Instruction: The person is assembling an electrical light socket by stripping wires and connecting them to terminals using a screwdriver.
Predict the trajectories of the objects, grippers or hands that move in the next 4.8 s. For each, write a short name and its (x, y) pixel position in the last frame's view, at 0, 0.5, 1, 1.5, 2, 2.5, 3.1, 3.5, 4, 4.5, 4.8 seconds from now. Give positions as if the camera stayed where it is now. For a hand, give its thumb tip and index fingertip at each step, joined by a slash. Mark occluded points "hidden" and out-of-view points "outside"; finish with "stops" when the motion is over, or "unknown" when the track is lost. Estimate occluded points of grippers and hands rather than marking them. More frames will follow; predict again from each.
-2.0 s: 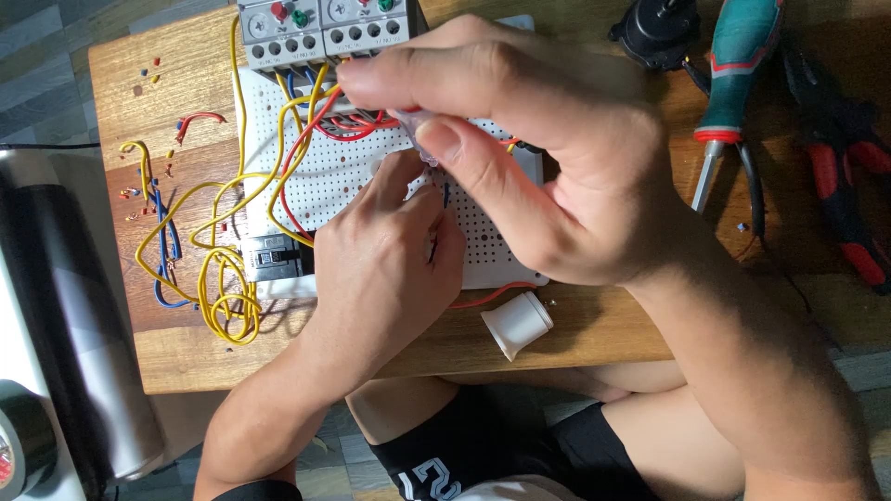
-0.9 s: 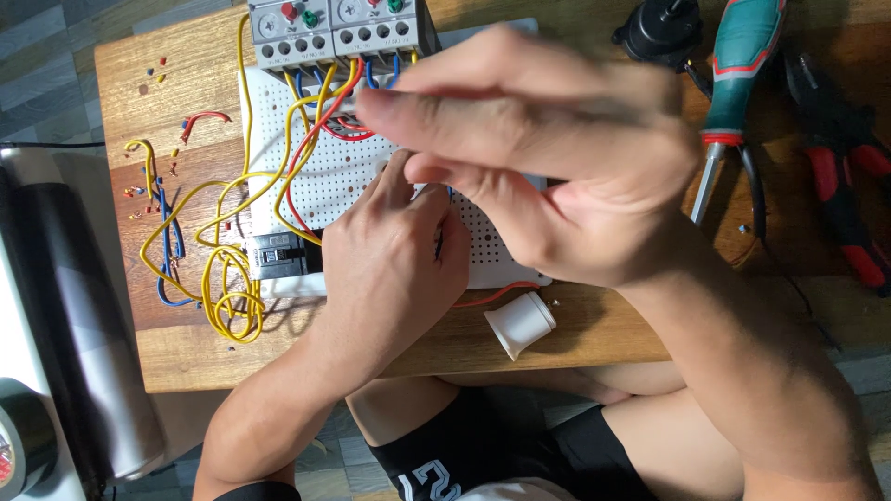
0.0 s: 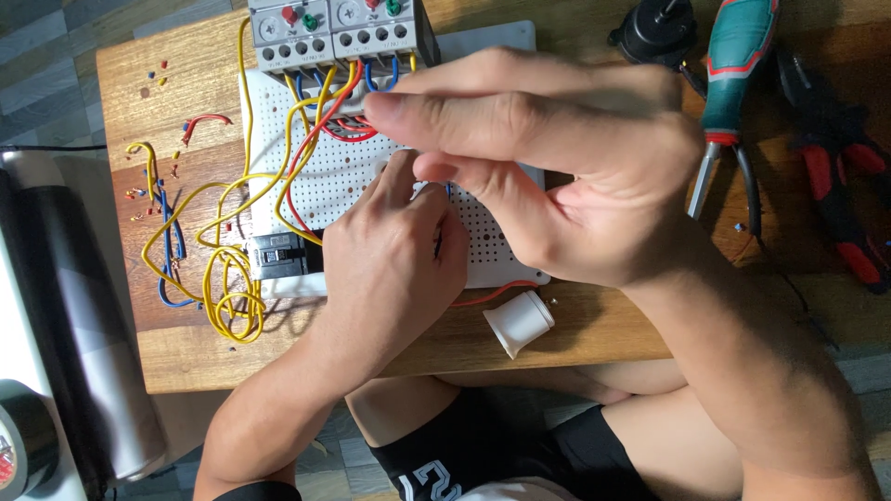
small clear tester screwdriver with red cap: hidden (408, 173) (407, 156) (414, 153) (422, 157) (422, 154) (438, 158) (434, 159) (441, 153) (449, 153) (521, 126)
short blue wire: (439, 242) (437, 242) (437, 241) (440, 235) (441, 226) (442, 216) stops
left hand: (446, 209)/(432, 214) (444, 206)/(431, 219) (445, 209)/(430, 201) (445, 216)/(430, 226) (443, 193)/(431, 194) (440, 185)/(432, 170) (437, 190)/(425, 152) (442, 188)/(426, 135) (446, 186)/(435, 162) (449, 188)/(434, 141) (450, 193)/(433, 195)
right hand: (445, 136)/(378, 115) (428, 168)/(372, 138) (412, 190)/(400, 153) (375, 173)/(412, 123) (432, 164)/(414, 116) (415, 151)/(420, 129) (414, 190)/(427, 125) (408, 186)/(428, 133) (398, 183)/(442, 124) (391, 181)/(451, 113) (464, 135)/(472, 81)

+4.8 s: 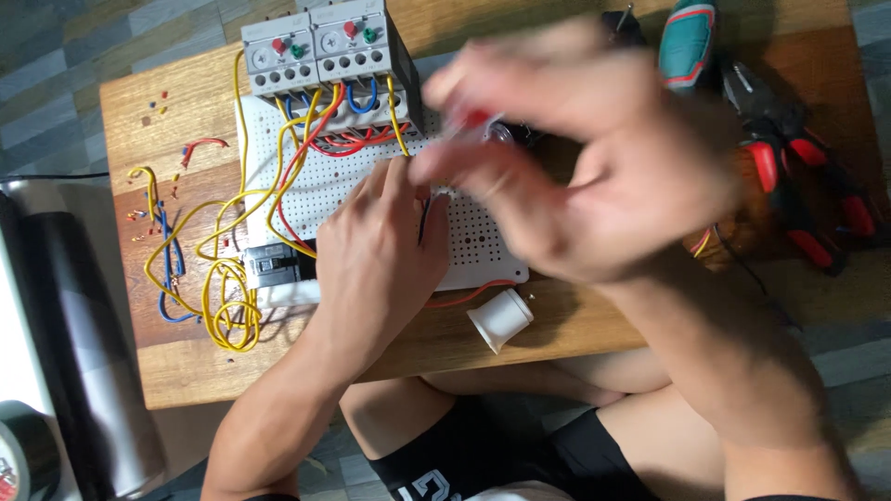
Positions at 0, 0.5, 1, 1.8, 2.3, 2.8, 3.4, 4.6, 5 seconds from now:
small clear tester screwdriver with red cap: (471, 125) (551, 136) (574, 146) (560, 167) stops
round white socket terminal base: (440, 191) hidden hidden (348, 338) (346, 342) (356, 331) (451, 303) (468, 295) (470, 289)
short blue wire: (423, 223) (421, 205) (467, 306) (429, 260) (452, 295) (406, 258) (394, 266) (421, 270) (429, 279)
left hand: (433, 199)/(417, 201) (400, 283)/(429, 285) (458, 280)/(441, 266) (424, 275)/(424, 252) (421, 292)/(404, 280) (381, 263)/(386, 269) (409, 291)/(393, 280) (430, 290)/(410, 275) (414, 281)/(415, 281)
right hand: (427, 135)/(437, 94) (518, 61)/(538, 46) (552, 78)/(555, 64) outside outside (363, 336)/(383, 317) (441, 303)/(451, 294) (455, 297)/(474, 283) (459, 296)/(475, 280)

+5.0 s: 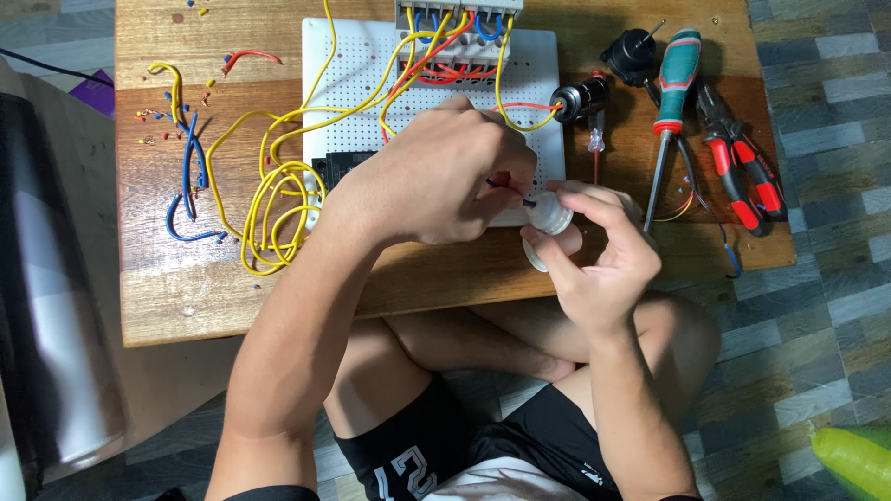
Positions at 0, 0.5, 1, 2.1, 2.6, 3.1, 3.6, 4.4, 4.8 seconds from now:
round white socket terminal base: (548, 212) (543, 203) (532, 198) hidden hidden hidden hidden hidden hidden
short blue wire: (518, 199) (491, 178) (500, 191) (570, 191) (575, 187) (571, 192) (565, 195) (567, 193) (565, 182)
left hand: (502, 201)/(502, 201) (524, 223)/(539, 194) (541, 233)/(564, 169) (552, 190)/(548, 194) (554, 190)/(549, 189) (550, 201)/(547, 194) (542, 206)/(547, 195) (531, 216)/(544, 200) (543, 200)/(553, 188)
right hand: (532, 221)/(560, 200) (537, 212)/(558, 181) (564, 223)/(574, 197) (573, 220)/(604, 189) (610, 190)/(602, 186) (608, 193)/(596, 198) (603, 198)/(589, 190) (498, 263)/(553, 222) (517, 255)/(561, 217)

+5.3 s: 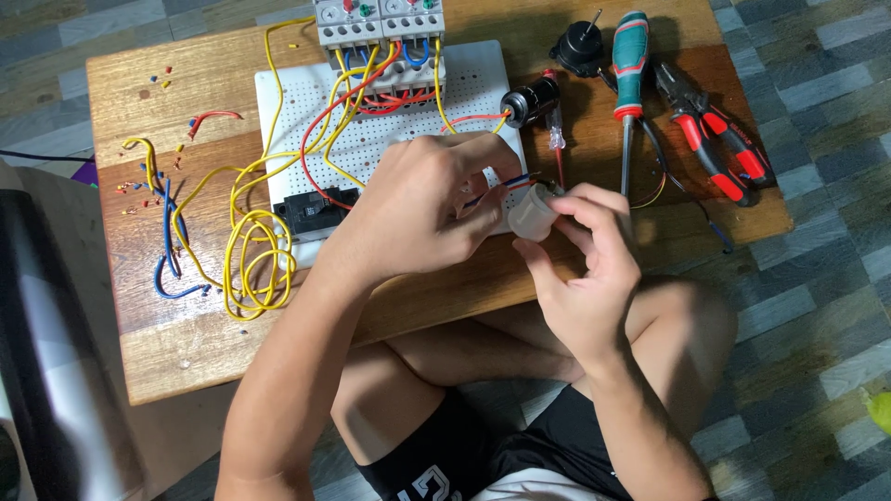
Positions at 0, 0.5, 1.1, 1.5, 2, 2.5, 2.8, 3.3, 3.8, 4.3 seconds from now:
round white socket terminal base: (490, 178) (538, 195) (540, 182) (543, 181) (538, 181) (538, 183) (537, 184) (537, 184) (529, 190) (530, 188)
short blue wire: (510, 182) (497, 200) (521, 190) hidden hidden hidden hidden hidden (484, 200) (485, 202)
left hand: (488, 206)/(507, 187) (498, 214)/(506, 198) (501, 202)/(520, 194) (519, 189)/(502, 198) (532, 186)/(513, 194) (529, 193)/(513, 195) (530, 193)/(513, 197) (517, 181)/(522, 202) (509, 204)/(507, 209) (527, 204)/(513, 202)
right hand: (520, 237)/(553, 206) (512, 224)/(576, 167) (523, 201)/(546, 181) (524, 195)/(568, 166) (515, 198)/(579, 150) (518, 200)/(581, 153) (516, 199)/(581, 153) (520, 201)/(574, 155) (516, 212)/(568, 157) (591, 179)/(601, 154)

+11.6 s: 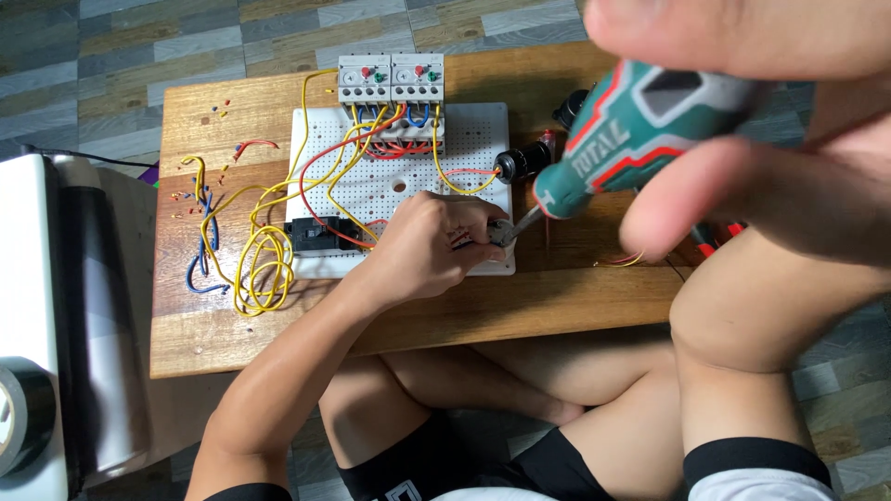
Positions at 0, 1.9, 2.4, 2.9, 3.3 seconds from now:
large teal-handled screwdriver: hidden hidden hidden (612, 153) (587, 131)
left hand: (498, 245)/(479, 247) (491, 247)/(477, 251) (500, 261)/(476, 258) stops

